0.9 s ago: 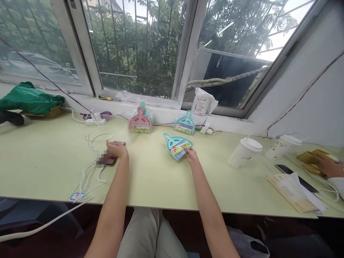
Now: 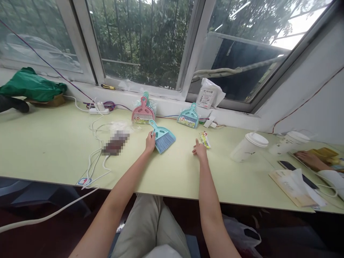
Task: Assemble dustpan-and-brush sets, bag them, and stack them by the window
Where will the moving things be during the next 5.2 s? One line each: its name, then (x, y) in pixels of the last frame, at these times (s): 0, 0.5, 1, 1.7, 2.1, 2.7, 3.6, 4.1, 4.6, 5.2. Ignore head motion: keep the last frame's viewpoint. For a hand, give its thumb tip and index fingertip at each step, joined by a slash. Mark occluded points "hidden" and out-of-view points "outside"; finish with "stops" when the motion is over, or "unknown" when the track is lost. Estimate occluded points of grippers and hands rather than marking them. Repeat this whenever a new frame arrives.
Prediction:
light blue dustpan: (162, 138) (174, 140) (171, 143) (155, 139) (158, 142) (178, 151) (163, 138) (162, 138) (158, 135) (165, 136)
small blue hand brush: (163, 140) (173, 143) (173, 144) (193, 151) (190, 152) (177, 148) (164, 140) (162, 140) (159, 137) (165, 136)
colorful label card: (205, 140) (205, 140) (205, 140) (205, 140) (205, 140) (205, 140) (205, 140) (183, 145) (184, 147) (168, 140)
left hand: (154, 132)/(155, 132) (172, 139)/(173, 132) (168, 138)/(172, 131) (145, 136)/(144, 136) (147, 136)/(146, 138) (165, 144)/(168, 143) (160, 139)/(157, 134) (158, 138)/(155, 136) (155, 135)/(152, 132) (165, 140)/(162, 133)
right hand: (195, 139)/(192, 145) (174, 138)/(175, 137) (176, 136)/(177, 139) (191, 142)/(194, 143) (186, 144)/(188, 144) (172, 144)/(172, 144) (192, 137)/(195, 133) (189, 148)/(185, 145) (183, 148)/(183, 145) (165, 143)/(166, 135)

